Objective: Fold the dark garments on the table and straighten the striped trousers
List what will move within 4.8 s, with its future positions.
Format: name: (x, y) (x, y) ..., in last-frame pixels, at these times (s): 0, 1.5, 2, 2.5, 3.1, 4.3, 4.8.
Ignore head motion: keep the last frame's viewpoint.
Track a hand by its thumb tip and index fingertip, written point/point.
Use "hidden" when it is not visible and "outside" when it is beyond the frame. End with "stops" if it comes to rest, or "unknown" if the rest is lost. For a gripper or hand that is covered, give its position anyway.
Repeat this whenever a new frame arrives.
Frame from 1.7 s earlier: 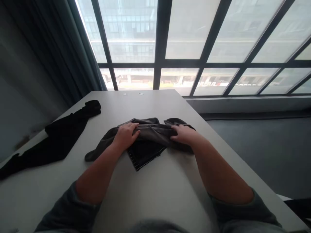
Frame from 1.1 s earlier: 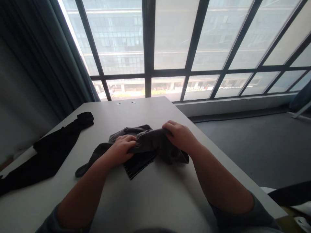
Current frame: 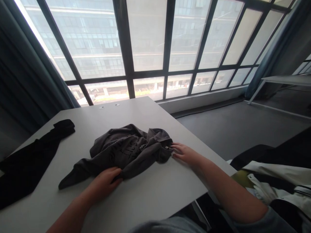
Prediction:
grey sweatshirt: (122, 152) hidden (29, 104) (38, 120) (47, 136) (33, 144) (27, 149)
black garment: (117, 152) (117, 152) (117, 152) (117, 152) (117, 152) (111, 150) (121, 148)
right hand: (172, 154)/(168, 146) (126, 122)/(128, 130) (112, 100)/(108, 87) (146, 154)/(144, 151) (143, 158)/(138, 152) (133, 150)/(126, 146) (133, 149)/(132, 153)

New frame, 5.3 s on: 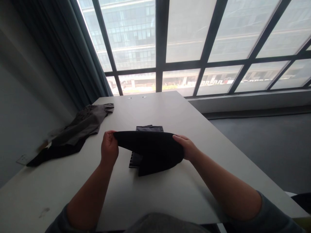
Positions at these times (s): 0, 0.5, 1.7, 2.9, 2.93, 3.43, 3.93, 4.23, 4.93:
black garment: (152, 150) (154, 151) (154, 151) (146, 150) (146, 150) (157, 158) (150, 162) (150, 175) (112, 69)
left hand: (117, 134)/(117, 133) (131, 149)/(131, 144) (141, 159)/(150, 157) (125, 143)/(121, 141) (127, 142)/(122, 140) (148, 168)/(152, 154) (117, 137)/(118, 137) (129, 157)/(131, 138) (85, 36)/(80, 41)
right hand: (171, 136)/(167, 140) (173, 132)/(171, 135) (151, 156)/(145, 150) (166, 148)/(170, 147) (165, 148)/(170, 146) (154, 197)/(159, 192) (167, 165)/(163, 157) (162, 178)/(158, 173) (171, 151)/(161, 146)

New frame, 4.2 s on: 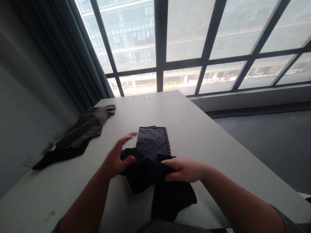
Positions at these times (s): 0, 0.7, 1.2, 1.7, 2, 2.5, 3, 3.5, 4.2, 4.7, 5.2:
black garment: (156, 180) (114, 70) (85, 126) (85, 132) stops
navy garment with white trim: (152, 142) (152, 142) (152, 142) (145, 144) (148, 147) (150, 146) (158, 141) (151, 152) (151, 152) (142, 149) (146, 157)
left hand: (133, 158)/(134, 139) (86, 38)/(82, 43) (95, 129)/(88, 128) (135, 151)/(136, 143) (145, 162)/(144, 145) (158, 160)/(157, 142) (151, 154)/(154, 153) (153, 158)/(154, 151) (144, 157)/(149, 162) (156, 166)/(158, 165) (127, 143)/(124, 143)
right hand: (168, 180)/(163, 175) (176, 152)/(166, 147) (169, 153)/(163, 150) (164, 168)/(155, 159) (169, 161)/(157, 158) (163, 147)/(161, 148) (177, 143)/(174, 131) (165, 154)/(162, 154) (170, 145)/(167, 144) (163, 159)/(163, 160) (174, 150)/(178, 154)

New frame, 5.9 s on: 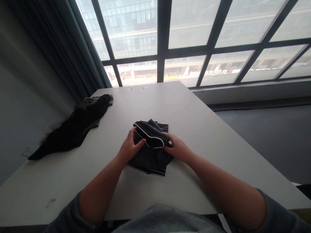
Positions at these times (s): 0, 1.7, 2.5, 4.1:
navy garment with white trim: (151, 144) (90, 110) stops
black striped trousers: (155, 170) (155, 170) (153, 139) (163, 154)
left hand: (144, 140)/(137, 127) (80, 128)/(77, 128) (137, 147)/(137, 146) (153, 148)/(152, 151)
right hand: (164, 146)/(160, 133) (162, 154)/(159, 153) (164, 148)/(158, 147) unknown

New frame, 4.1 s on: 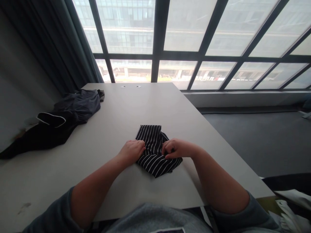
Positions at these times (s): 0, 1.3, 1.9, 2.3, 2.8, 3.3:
black striped trousers: (155, 152) (154, 157) stops
left hand: (144, 146)/(143, 149) (131, 144)/(130, 145) (120, 133)/(122, 130) (131, 148)/(132, 148) (113, 128)/(110, 137) (119, 133)/(119, 130)

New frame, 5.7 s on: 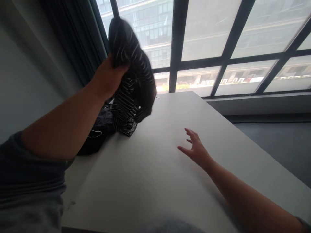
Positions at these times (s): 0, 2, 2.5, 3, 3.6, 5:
black striped trousers: (132, 81) (165, 166) (100, 101) (103, 123) (95, 130) (95, 130)
left hand: (126, 62)/(126, 57) (118, 173)/(132, 167) unknown
right hand: (179, 145)/(184, 129) (199, 104)/(204, 105) (142, 99)/(135, 91) (185, 159)/(177, 156) (185, 150)/(180, 143) (187, 163)/(179, 151)

